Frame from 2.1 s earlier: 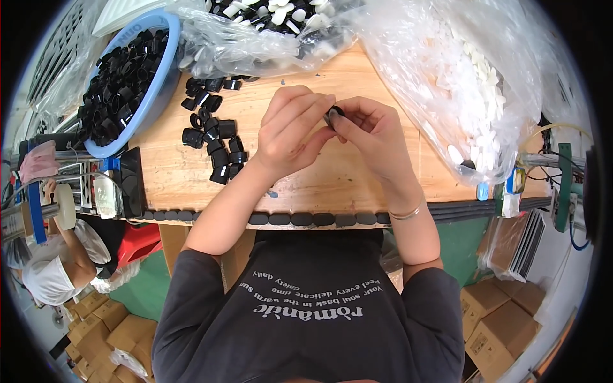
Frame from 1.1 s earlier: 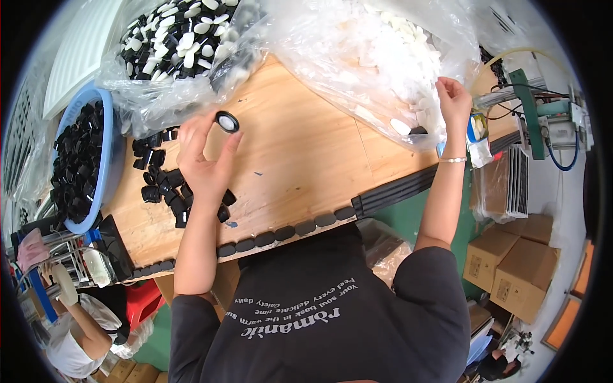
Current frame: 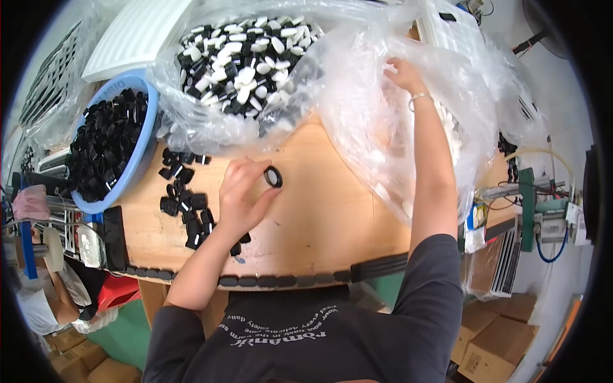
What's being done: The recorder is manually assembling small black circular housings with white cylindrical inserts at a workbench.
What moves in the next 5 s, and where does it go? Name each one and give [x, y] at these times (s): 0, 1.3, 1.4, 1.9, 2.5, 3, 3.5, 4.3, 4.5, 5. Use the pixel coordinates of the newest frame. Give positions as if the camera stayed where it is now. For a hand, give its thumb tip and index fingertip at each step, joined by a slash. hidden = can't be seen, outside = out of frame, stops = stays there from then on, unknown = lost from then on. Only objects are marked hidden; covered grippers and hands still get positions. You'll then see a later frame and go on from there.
black housing with white insert: [273, 177] [276, 175] [278, 176] [285, 180] [292, 190] [295, 198] [297, 171] hidden hidden hidden
left hand: [275, 190]/[268, 164] [278, 189]/[273, 164] [280, 190]/[274, 165] [285, 191]/[283, 167] [288, 199]/[289, 175] [292, 208]/[297, 184] [278, 180]/[277, 174] [207, 160]/[203, 153] [209, 166]/[208, 156] [230, 164]/[226, 157]
right hand: [380, 73]/[384, 66] [395, 134]/[397, 127] [394, 138]/[395, 132] [353, 147]/[351, 145] [298, 184]/[294, 179] [295, 193]/[291, 186] [305, 172]/[298, 161] [392, 76]/[395, 59] [436, 140]/[438, 134] [413, 208]/[418, 204]

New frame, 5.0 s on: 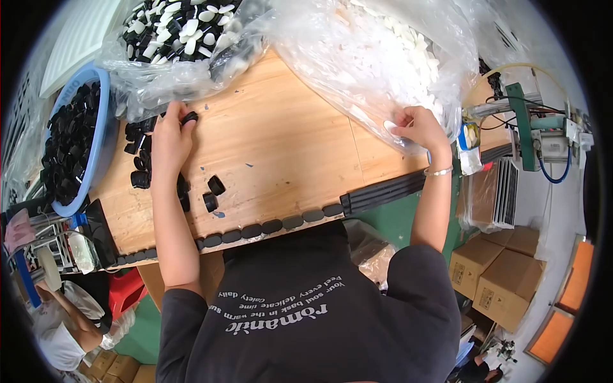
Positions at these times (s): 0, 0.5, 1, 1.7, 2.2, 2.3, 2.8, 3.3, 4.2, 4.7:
black oval housing: [190, 119] [242, 124] [239, 127] [244, 126] [241, 121] [243, 117] [247, 112] [250, 106] [247, 114] [247, 117]
white oval insert: [393, 127] [295, 91] [248, 111] [243, 121] [246, 120] [250, 116] [250, 111] [249, 104] [248, 113] [247, 115]
left hand: [190, 121]/[184, 114] [240, 130]/[236, 123] [242, 132]/[235, 118] [250, 135]/[242, 120] [247, 132]/[239, 117] [245, 126]/[237, 112] [233, 118]/[234, 116] [239, 116]/[238, 112] [239, 124]/[239, 116] [243, 124]/[244, 117]
right hand: [396, 130]/[401, 125] [312, 87]/[310, 86] [264, 113]/[260, 108] [261, 120]/[254, 116] [253, 127]/[244, 118] [251, 125]/[244, 116] [250, 118]/[244, 110] [254, 112]/[261, 79] [250, 124]/[256, 106] [250, 126]/[251, 113]

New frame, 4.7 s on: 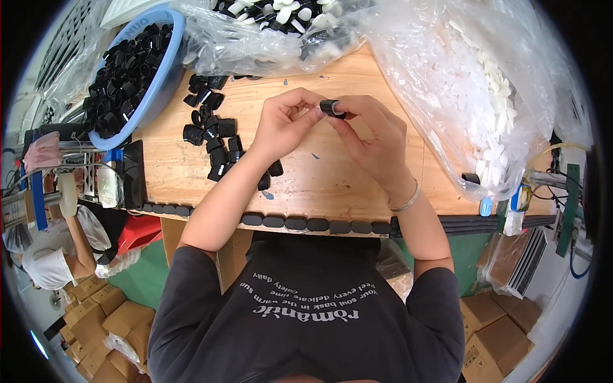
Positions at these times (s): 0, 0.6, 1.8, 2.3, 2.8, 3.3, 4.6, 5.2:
black oval housing: [330, 108] [333, 112] [319, 101] [317, 102] [329, 113] [331, 113] [322, 102] [332, 113]
white oval insert: [336, 108] [334, 111] [319, 100] [317, 102] [330, 112] hidden [322, 102] [332, 112]
left hand: [322, 113]/[326, 107] [320, 117]/[326, 108] [321, 113]/[318, 87] [318, 115]/[312, 85] [332, 127]/[328, 97] [331, 123]/[330, 96] [326, 120]/[319, 87] [331, 126]/[330, 91]
right hand: [332, 119]/[339, 106] [335, 121]/[340, 112] [370, 101]/[375, 91] [474, 161]/[474, 155] [460, 128]/[459, 122] [352, 116]/[353, 112] [342, 117]/[342, 91] [331, 118]/[327, 107]

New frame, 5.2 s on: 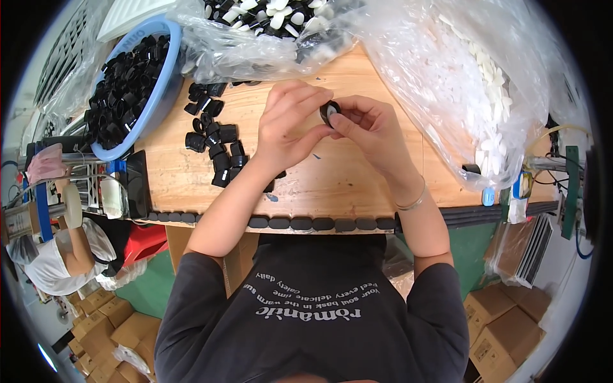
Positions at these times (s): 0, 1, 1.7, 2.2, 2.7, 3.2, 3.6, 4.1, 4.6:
black oval housing: [330, 113] [334, 110] [332, 109] [333, 106] [333, 110] [325, 109] [317, 102] [320, 105] [323, 107]
white oval insert: [330, 112] [317, 106] [318, 104] [317, 102] [318, 104] [324, 108] [316, 102] [319, 105] hidden
left hand: [330, 126]/[328, 92] [305, 104]/[310, 104] [310, 102]/[312, 104] [309, 100]/[311, 102] [309, 101]/[312, 101] [324, 123]/[324, 93] [316, 113]/[314, 87] [323, 117]/[318, 89] [323, 119]/[319, 93]
right hand: [330, 118]/[325, 108] [337, 118]/[328, 109] [334, 114]/[327, 104] [334, 112]/[328, 103] [331, 113]/[328, 102] [323, 109]/[322, 103] [443, 65]/[443, 59] [440, 74]/[441, 71] [341, 99]/[342, 99]

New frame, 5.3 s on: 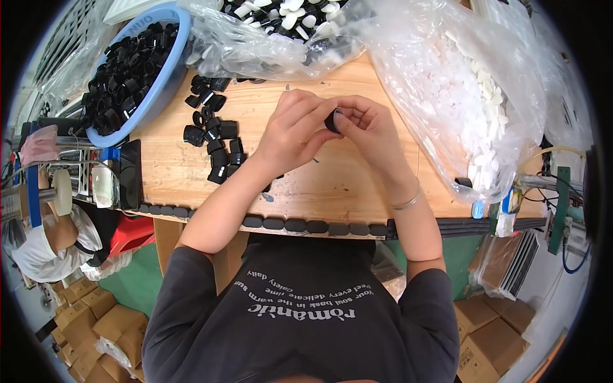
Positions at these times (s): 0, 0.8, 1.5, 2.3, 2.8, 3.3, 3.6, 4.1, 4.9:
black oval housing: [333, 121] [347, 102] hidden hidden hidden hidden hidden hidden hidden
black oval housing: hidden hidden hidden [289, 110] [292, 111] [319, 106] [319, 111] [321, 108] [340, 93]
white oval insert: hidden hidden hidden hidden hidden [397, 101] [332, 113] [337, 112] [325, 94]
left hand: [331, 135]/[336, 103] [317, 107]/[318, 98] [259, 82]/[246, 84] [288, 109]/[289, 104] [293, 116]/[299, 101] [315, 115]/[317, 99] [319, 120]/[322, 104] [318, 118]/[319, 102] [314, 105]/[313, 102]
right hand: [333, 117]/[325, 102] [344, 105]/[340, 90] outside [475, 101]/[475, 96] [480, 147]/[482, 144] [410, 104]/[402, 95] [338, 115]/[332, 109] [331, 117]/[325, 105] [334, 103]/[338, 88]

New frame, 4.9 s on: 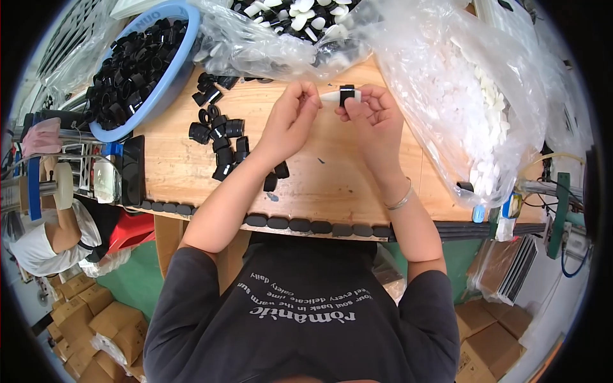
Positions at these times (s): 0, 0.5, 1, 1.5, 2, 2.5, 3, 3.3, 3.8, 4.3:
black oval housing: [347, 96] [342, 103] [333, 111] [331, 108] [337, 107] [334, 112] stops
white oval insert: [332, 97] [328, 106] [337, 112] [321, 110] [324, 111] [320, 115] [334, 116] [332, 118] [333, 113] [335, 113]
left hand: [321, 107]/[320, 104] [326, 111]/[328, 114] [323, 118]/[326, 110] [320, 117]/[322, 113] [327, 116]/[331, 115] [321, 121]/[327, 118] [319, 121]/[328, 114] [317, 121]/[327, 114] [322, 120]/[328, 112] [323, 119]/[328, 113]
right hand: [341, 106]/[345, 91] [345, 108]/[353, 87] [335, 122]/[355, 97] [335, 121]/[352, 95] [342, 116]/[358, 101] [336, 124]/[349, 103] [333, 125]/[346, 111] [333, 127]/[345, 115] stops

